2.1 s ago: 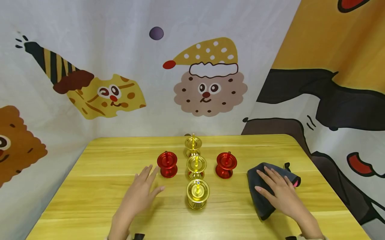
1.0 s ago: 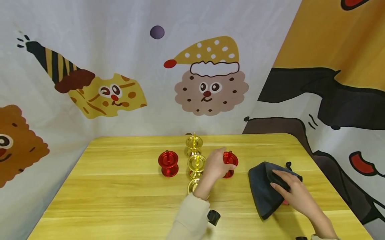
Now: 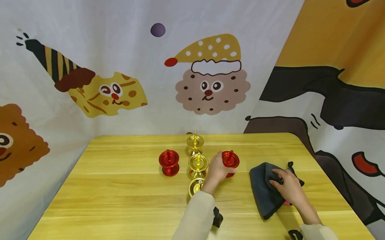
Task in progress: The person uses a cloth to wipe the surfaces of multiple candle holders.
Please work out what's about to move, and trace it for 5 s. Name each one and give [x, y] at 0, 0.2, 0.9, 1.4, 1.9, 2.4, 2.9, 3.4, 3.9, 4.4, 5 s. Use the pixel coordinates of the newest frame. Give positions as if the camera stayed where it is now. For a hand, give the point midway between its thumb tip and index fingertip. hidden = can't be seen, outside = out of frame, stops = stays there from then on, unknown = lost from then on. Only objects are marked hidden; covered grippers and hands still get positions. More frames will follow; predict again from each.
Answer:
red candle holder: [229, 163] [229, 164] [235, 163] [235, 169] [231, 174] stops
dark gray and pink cloth: [271, 188] [271, 188] [273, 187] [257, 172] [244, 184] [243, 184] [241, 185] [241, 186] [241, 186] [240, 188] [239, 191]
left hand: [231, 161] [231, 163] [239, 163] [238, 169] [237, 174] [232, 174] [235, 174] [237, 175] [238, 174] [237, 171] [240, 175]
right hand: [274, 177] [273, 178] [283, 164] [273, 155] [246, 166] [242, 173] [238, 173] [239, 175] [245, 171] [248, 169] [241, 177]

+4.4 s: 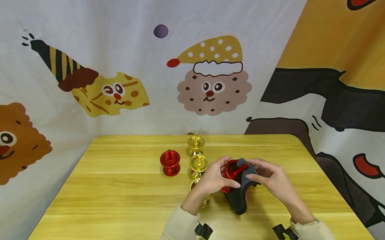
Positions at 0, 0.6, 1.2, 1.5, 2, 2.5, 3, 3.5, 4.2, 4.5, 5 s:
red candle holder: [232, 173] [231, 175] [232, 172] [231, 172] [231, 174] [232, 173] [232, 170] [231, 166] [231, 175] [229, 171] [231, 165]
dark gray and pink cloth: [241, 188] [240, 191] [248, 178] [244, 188] [243, 189] [242, 188] [245, 180] [238, 181] [235, 163] [238, 181] [235, 184]
left hand: [238, 171] [241, 175] [235, 170] [237, 168] [239, 173] [240, 171] [238, 166] [234, 160] [237, 171] [236, 167] [232, 162]
right hand: [249, 169] [242, 177] [263, 164] [247, 173] [246, 178] [246, 173] [246, 168] [246, 164] [244, 170] stops

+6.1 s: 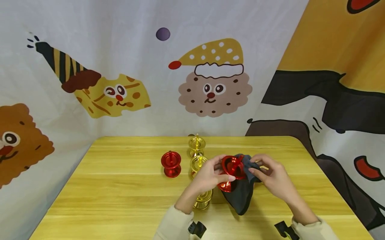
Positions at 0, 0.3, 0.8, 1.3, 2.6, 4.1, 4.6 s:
red candle holder: [230, 171] [227, 165] [231, 167] [234, 167] [231, 167] [231, 168] [235, 165]
dark gray and pink cloth: [244, 184] [247, 179] [242, 186] [243, 186] [240, 187] [237, 188] [236, 189]
left hand: [233, 166] [228, 155] [235, 164] [235, 169] [235, 171] [235, 171] [233, 169]
right hand: [252, 168] [258, 168] [249, 170] [251, 167] [242, 170] [243, 171] [247, 169]

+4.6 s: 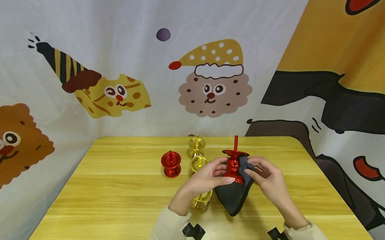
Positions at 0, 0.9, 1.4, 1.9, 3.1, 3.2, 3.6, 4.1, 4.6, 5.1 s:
red candle holder: [235, 165] [234, 166] [233, 167] [235, 170] [232, 164] [231, 162] [234, 156] [234, 159] [232, 161] [231, 164]
dark gray and pink cloth: [236, 189] [235, 190] [240, 189] [241, 190] [242, 187] [247, 183] [255, 179] [267, 177] [267, 179] [275, 177]
left hand: [233, 169] [232, 170] [232, 171] [231, 170] [230, 160] [230, 159] [231, 154] [229, 154] [227, 160] [224, 166]
right hand: [247, 168] [247, 169] [247, 171] [248, 172] [258, 171] [264, 167] [276, 164] [291, 163] [291, 164] [304, 161]

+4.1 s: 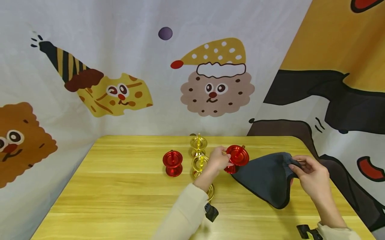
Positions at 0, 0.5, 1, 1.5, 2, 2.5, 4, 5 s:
red candle holder: [236, 159] [234, 161] [233, 164] stops
dark gray and pink cloth: [269, 177] [269, 179] [277, 177] [277, 177] [274, 178] [274, 179] [257, 188] [227, 195]
left hand: [231, 154] [228, 159] [226, 166] [227, 169] [226, 165] [216, 145] [199, 185] [209, 180]
right hand: [294, 164] [294, 164] [307, 162] [306, 162] [297, 162] [295, 163] [265, 175] [222, 183]

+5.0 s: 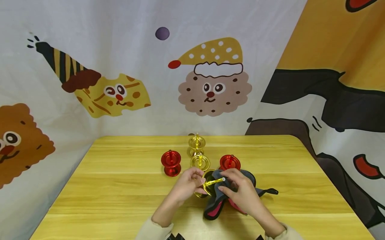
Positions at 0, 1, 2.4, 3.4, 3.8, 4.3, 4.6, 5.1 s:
gold candle holder: [205, 185] [207, 188] [210, 188] [211, 188] [212, 185] [209, 184] [210, 187] [212, 191]
right hand: [220, 183] [218, 185] [218, 186] [222, 184] [233, 177] [220, 188] stops

